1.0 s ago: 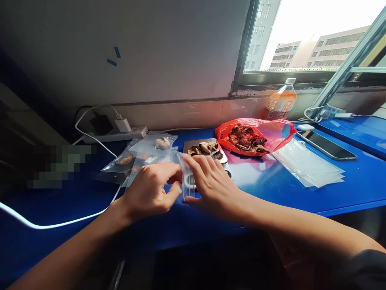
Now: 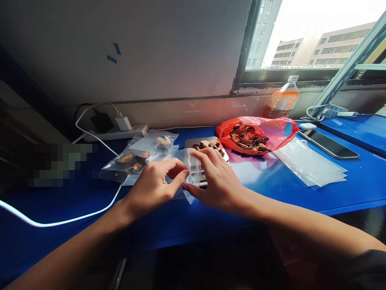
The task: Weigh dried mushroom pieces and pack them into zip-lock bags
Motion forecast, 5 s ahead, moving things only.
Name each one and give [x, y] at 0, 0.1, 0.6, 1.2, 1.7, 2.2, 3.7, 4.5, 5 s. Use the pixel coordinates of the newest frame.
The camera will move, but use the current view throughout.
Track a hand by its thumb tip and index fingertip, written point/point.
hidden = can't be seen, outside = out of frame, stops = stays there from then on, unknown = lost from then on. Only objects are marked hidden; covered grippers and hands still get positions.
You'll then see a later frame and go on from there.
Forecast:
clear zip-lock bag: [187, 173] [187, 173] [186, 172] [184, 183] [183, 195] [171, 212] [168, 170] [171, 167] [169, 166]
handful of dried mushroom pieces: [207, 145] [207, 145] [207, 145] [207, 145] [207, 145] [207, 145] [207, 145] [195, 144] [185, 133]
left hand: [189, 172]/[188, 177] [188, 172]/[189, 175] [188, 168]/[187, 170] [188, 179]/[193, 178] [186, 187]/[175, 197] [174, 209]/[170, 214] [185, 199]/[163, 127] [185, 186]/[175, 134] [193, 179]/[165, 130]
right hand: [188, 180]/[190, 154] [188, 181]/[189, 153] [189, 175]/[188, 158] [197, 167]/[194, 172] [196, 169]/[194, 175] [195, 195]/[196, 198] [203, 158]/[203, 128] [193, 149]/[199, 150] [182, 132]/[202, 143]

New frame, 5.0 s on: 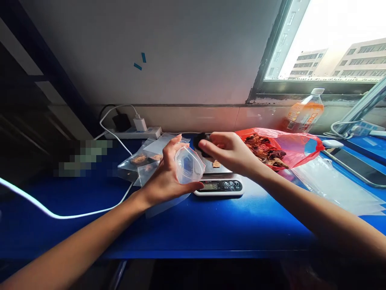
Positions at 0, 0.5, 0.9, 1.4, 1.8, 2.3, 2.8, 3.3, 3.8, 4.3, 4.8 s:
clear zip-lock bag: [180, 172] [182, 175] [176, 172] [174, 177] [172, 176] [174, 177] [183, 183] [183, 182] [194, 195] [193, 196] [202, 200]
handful of dried mushroom pieces: [202, 143] [196, 162] [186, 165] [188, 162] [184, 161] [186, 164] [192, 175] [190, 172] [203, 182] [201, 187] [210, 190]
small square tan mushroom piece: [217, 164] [217, 164] [217, 164] [217, 164] [217, 164] [213, 165] [199, 175] hidden hidden hidden hidden
narrow tan mushroom piece: hidden hidden [206, 193] [219, 173] [229, 158] [223, 159] [200, 174] hidden hidden hidden hidden
left hand: [202, 189]/[179, 136] [204, 193]/[186, 143] [200, 180]/[174, 137] [198, 173]/[174, 137] [196, 174]/[173, 136] [196, 177]/[177, 139] [207, 199]/[192, 150] [206, 198]/[190, 145] [185, 154]/[182, 147] [186, 154]/[185, 150] [191, 161]/[193, 155]
right hand: [197, 139]/[215, 152] [181, 149]/[197, 158] [195, 133]/[199, 143] [205, 279]/[179, 253] [223, 163]/[220, 163] [219, 164]/[213, 163] [207, 173]/[200, 174] [206, 187]/[205, 189] [220, 166]/[220, 167] [213, 169]/[213, 170] [218, 167]/[216, 168]

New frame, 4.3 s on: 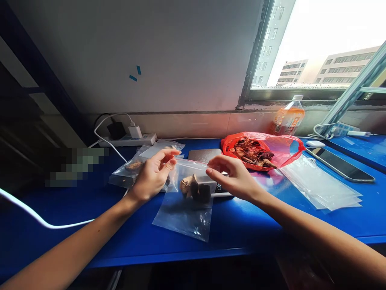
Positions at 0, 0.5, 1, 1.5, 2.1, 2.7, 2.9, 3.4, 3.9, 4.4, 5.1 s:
clear zip-lock bag: [188, 198] [197, 202] [203, 211] [200, 217] [198, 220] [201, 224] [202, 225] [205, 227] [204, 230] [205, 230] [201, 227]
handful of dried mushroom pieces: [195, 188] [204, 191] [207, 197] [205, 204] [204, 205] [206, 208] [206, 208] [208, 208] [208, 210] [209, 210] [207, 212]
left hand: [181, 159]/[180, 154] [186, 164]/[188, 159] [194, 174]/[194, 173] [193, 177]/[192, 179] [195, 176]/[194, 182] [199, 179]/[197, 182] [199, 180]/[197, 184] [198, 179]/[197, 185] [197, 179]/[198, 187] [199, 180]/[198, 184] [200, 184]/[201, 179]
right hand: [207, 171]/[207, 172] [211, 169]/[209, 171] [209, 174]/[201, 171] [205, 176]/[202, 179] [204, 178]/[202, 182] [204, 180]/[200, 182] [204, 183]/[200, 184] [204, 181]/[203, 185] [203, 179]/[204, 187] [203, 182]/[202, 184] [204, 183]/[200, 185]

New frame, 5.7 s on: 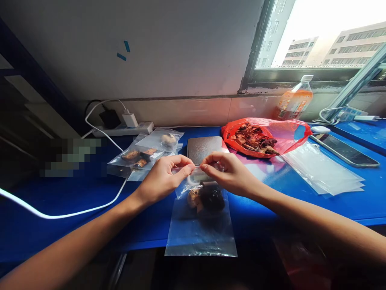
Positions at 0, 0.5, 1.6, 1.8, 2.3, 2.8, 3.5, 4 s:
clear zip-lock bag: [201, 213] [203, 217] [202, 212] [200, 196] [200, 202] [199, 211] [194, 183] [189, 171]
handful of dried mushroom pieces: [206, 198] [207, 202] [208, 197] [206, 185] [207, 191] [210, 199] [201, 177] [196, 168]
left hand: [196, 167]/[195, 171] [197, 173]/[196, 173] [197, 167]/[198, 169] [189, 158]/[189, 160] [190, 159]/[189, 165] [197, 164]/[195, 168] [179, 150]/[180, 157] [171, 142]/[172, 147]
right hand: [202, 169]/[202, 174] [205, 175]/[199, 174] [203, 168]/[203, 172] [208, 159]/[208, 163] [206, 165]/[203, 159] [200, 167]/[187, 159] [207, 153]/[204, 143] [215, 146]/[217, 134]

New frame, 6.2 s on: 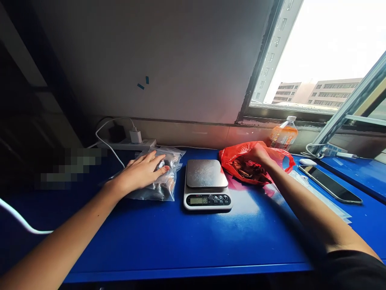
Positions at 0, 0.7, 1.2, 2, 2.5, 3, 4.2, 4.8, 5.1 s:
dark curled mushroom piece: hidden hidden hidden hidden hidden hidden hidden [243, 161] [229, 164]

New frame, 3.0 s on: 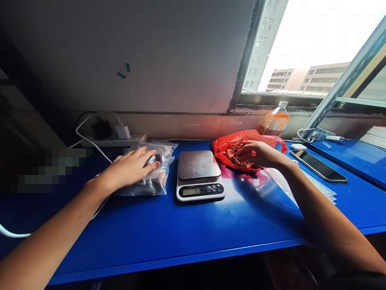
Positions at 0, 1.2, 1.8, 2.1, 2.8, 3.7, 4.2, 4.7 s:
dark curled mushroom piece: hidden hidden [234, 150] [220, 154] [202, 163] stops
right hand: [242, 157]/[242, 157] [244, 156]/[238, 149] [238, 153]/[232, 149] [225, 159]/[217, 146] [205, 170]/[204, 149] unknown

